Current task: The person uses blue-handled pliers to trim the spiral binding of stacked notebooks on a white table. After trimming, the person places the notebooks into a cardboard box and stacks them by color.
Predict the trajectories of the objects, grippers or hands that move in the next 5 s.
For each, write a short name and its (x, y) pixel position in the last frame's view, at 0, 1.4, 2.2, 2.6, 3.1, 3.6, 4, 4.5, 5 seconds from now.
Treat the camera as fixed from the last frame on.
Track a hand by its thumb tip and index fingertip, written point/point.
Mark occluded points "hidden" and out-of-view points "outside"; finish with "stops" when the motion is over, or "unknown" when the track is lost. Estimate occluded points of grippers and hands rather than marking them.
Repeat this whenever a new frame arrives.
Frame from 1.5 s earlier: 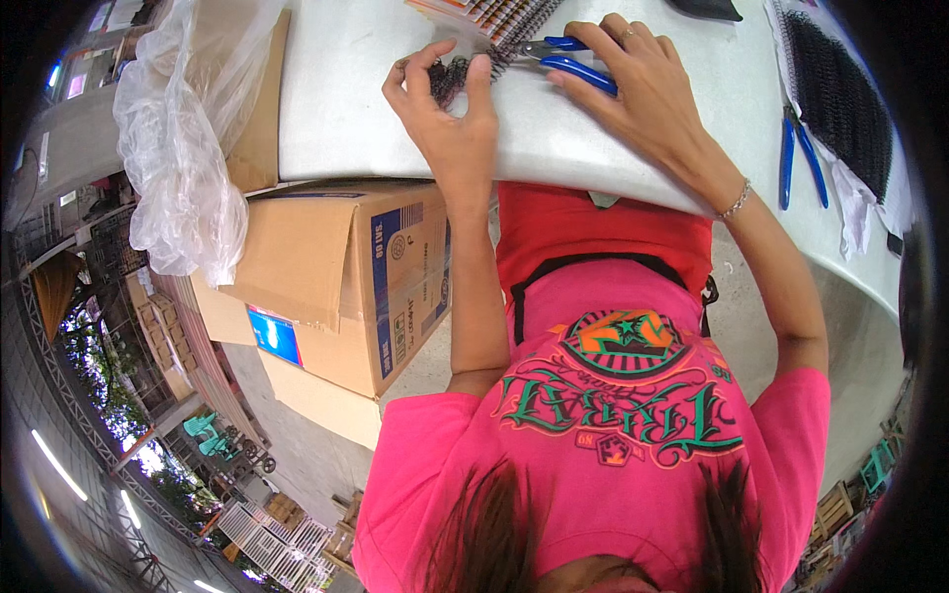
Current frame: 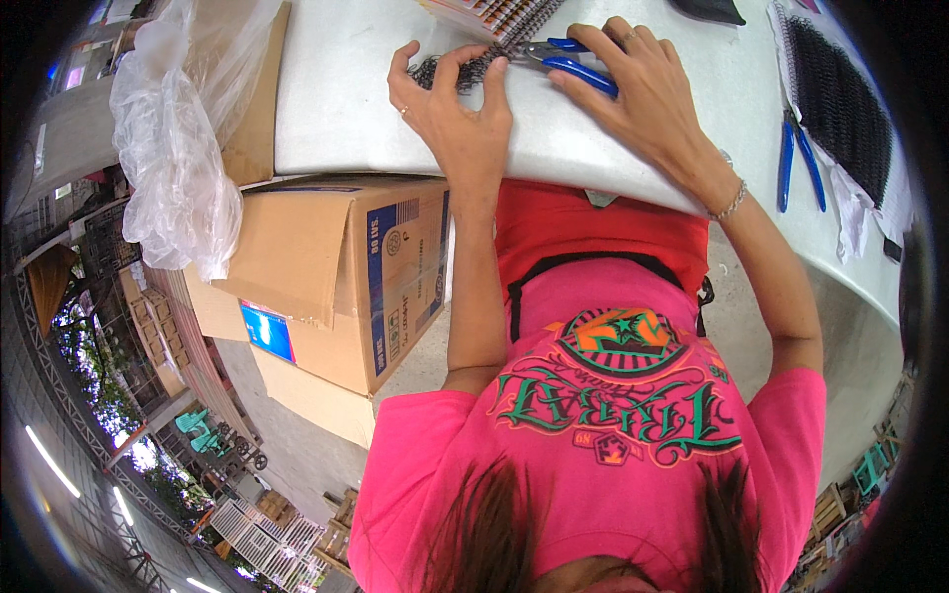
blue-handled pliers: (564, 61) (560, 61) (565, 63) (561, 64) (575, 69) (690, 51) stops
bunch of black spiral coil offcuts: (452, 71) (454, 69) (452, 72) (451, 72) (492, 80) (602, 92) (616, 94) (527, 84) (101, 118)
left hand: (506, 66)/(483, 53) (508, 72)/(486, 59) (499, 72)/(477, 63) (496, 68)/(477, 59) (513, 79)/(496, 64) (628, 120)/(618, 76) (634, 105)/(627, 84) (545, 38)/(560, 46) (107, 85)/(115, 87)
right hand: (564, 77)/(576, 32) (560, 80)/(575, 41) (562, 82)/(585, 52) (563, 81)/(578, 47) (570, 84)/(595, 61) (687, 75)/(701, 30) (691, 74)/(704, 34) (692, 77)/(704, 35) (687, 79)/(716, 33)

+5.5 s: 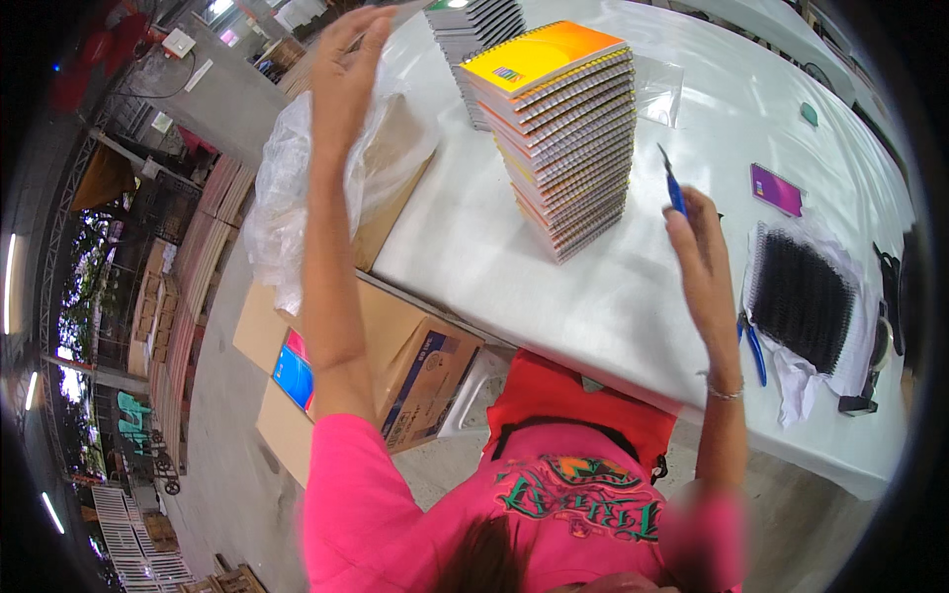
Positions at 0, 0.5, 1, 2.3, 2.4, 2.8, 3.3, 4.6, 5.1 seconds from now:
blue-handled pliers: (675, 191) (561, 156) (574, 180) (565, 198) (578, 201) (575, 193) (587, 200) (573, 210) (579, 217)
left hand: (386, 29)/(390, 16) (497, 76)/(530, 72) (502, 77)/(536, 76) (496, 78)/(532, 74) (501, 80)/(536, 79) (495, 77)/(531, 73) (494, 76)/(526, 79) (478, 72)/(517, 72) (474, 70)/(510, 65)
right hand: (665, 220)/(673, 194) (554, 191)/(588, 128) (580, 186)/(557, 185) (572, 208)/(595, 168) (580, 208)/(588, 183) (566, 221)/(598, 170) (574, 220)/(589, 185) (564, 236)/(592, 190) (569, 232)/(591, 199)

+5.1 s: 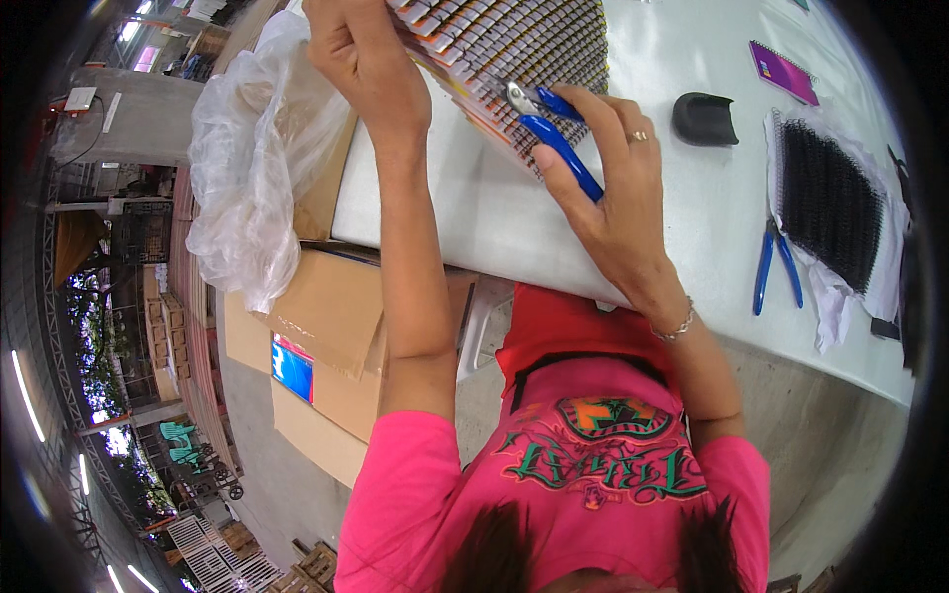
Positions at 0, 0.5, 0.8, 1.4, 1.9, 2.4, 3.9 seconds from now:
blue-handled pliers: (550, 126) (542, 129) (545, 136) (543, 143) (553, 149) (546, 167) (570, 166)
right hand: (539, 150)/(562, 98) (540, 159)/(552, 119) (535, 167)/(563, 107) (531, 173)/(561, 116) (539, 167)/(550, 121) (555, 159)/(536, 171) (553, 190)/(576, 144)

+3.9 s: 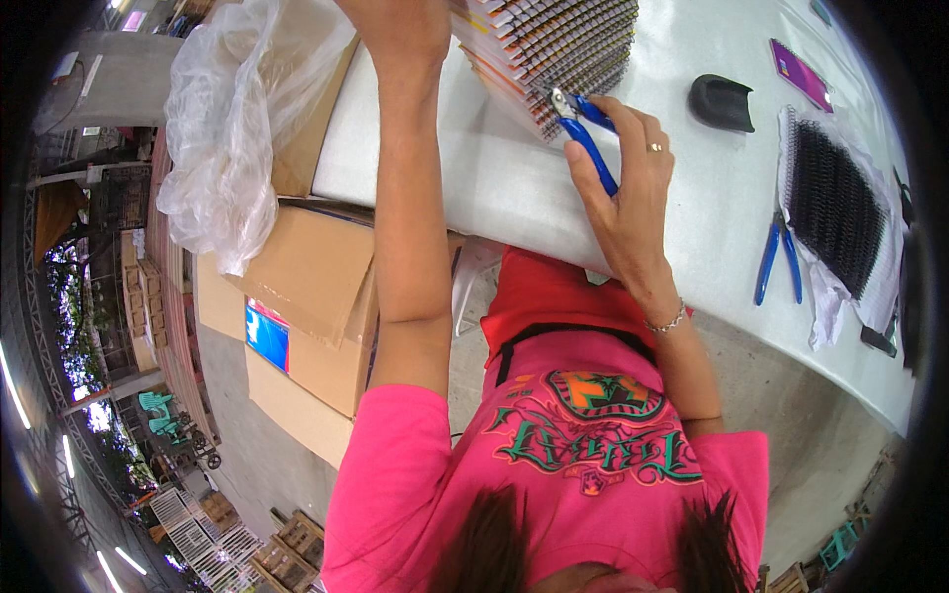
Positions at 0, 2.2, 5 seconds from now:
blue-handled pliers: (584, 127) (576, 136) (592, 154)
right hand: (564, 151)/(592, 106) (559, 154)/(580, 118) (578, 171)/(601, 133)

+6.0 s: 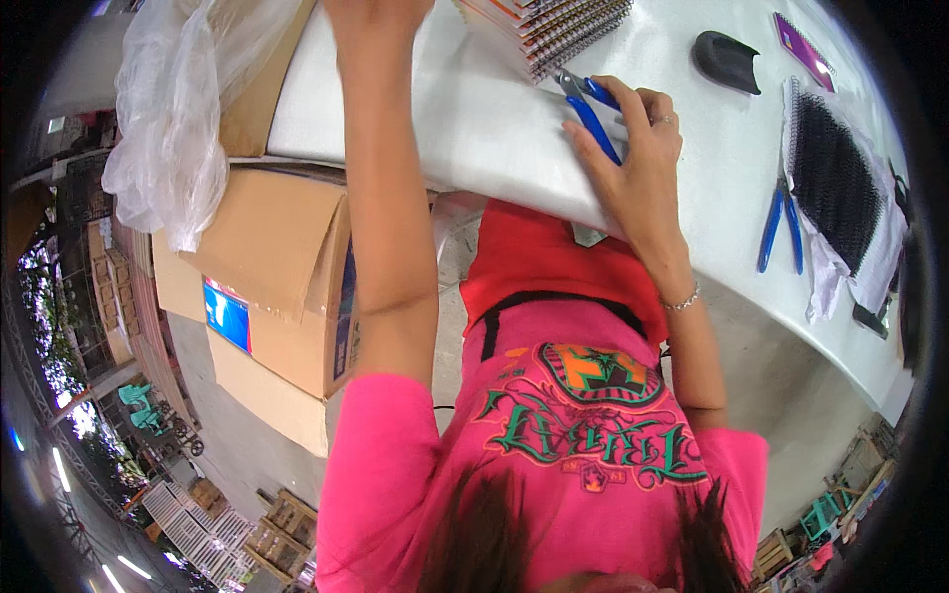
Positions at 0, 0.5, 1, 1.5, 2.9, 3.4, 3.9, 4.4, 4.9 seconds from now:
blue-handled pliers: (587, 107) (571, 108) (567, 110) hidden (574, 116) (581, 120) (569, 103) stops

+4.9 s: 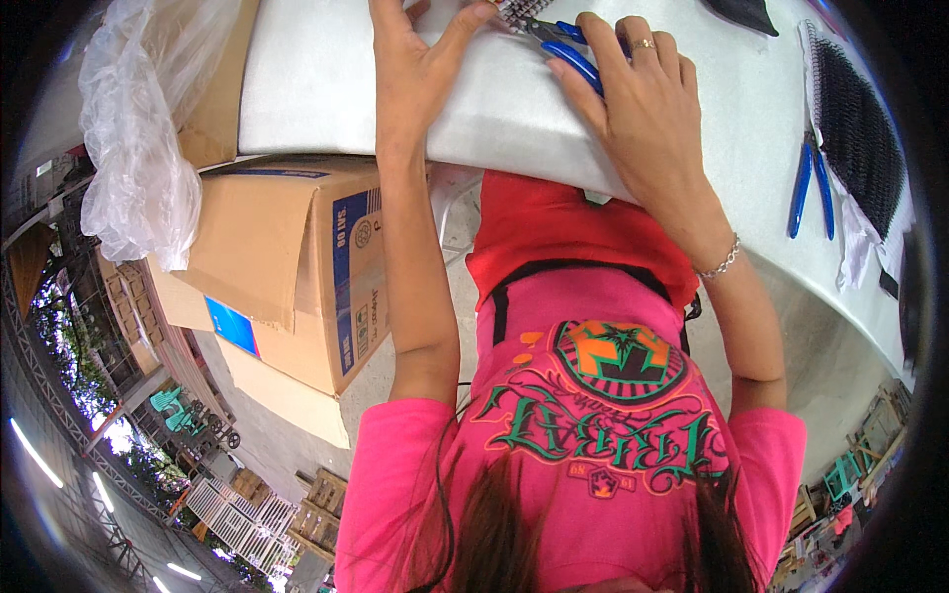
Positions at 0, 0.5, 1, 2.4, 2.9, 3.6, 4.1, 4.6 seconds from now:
blue-handled pliers: (565, 47) (553, 52) (555, 62) (541, 45) (729, 60) (860, 103) stops
stack of yellow-orange spiral notebooks: (516, 9) (516, 9) (516, 9) (516, 9) (516, 9) outside outside hidden
left hand: (493, 9)/outside (490, 9)/outside (489, 8)/outside (498, 5)/outside (499, 27)/outside (525, 46)/outside (521, 41)/outside outside
right hand: (559, 64)/(579, 18) (557, 70)/(580, 31) (571, 68)/(590, 25) (550, 63)/(583, 58) (669, 77)/(692, 69) outside outside outside

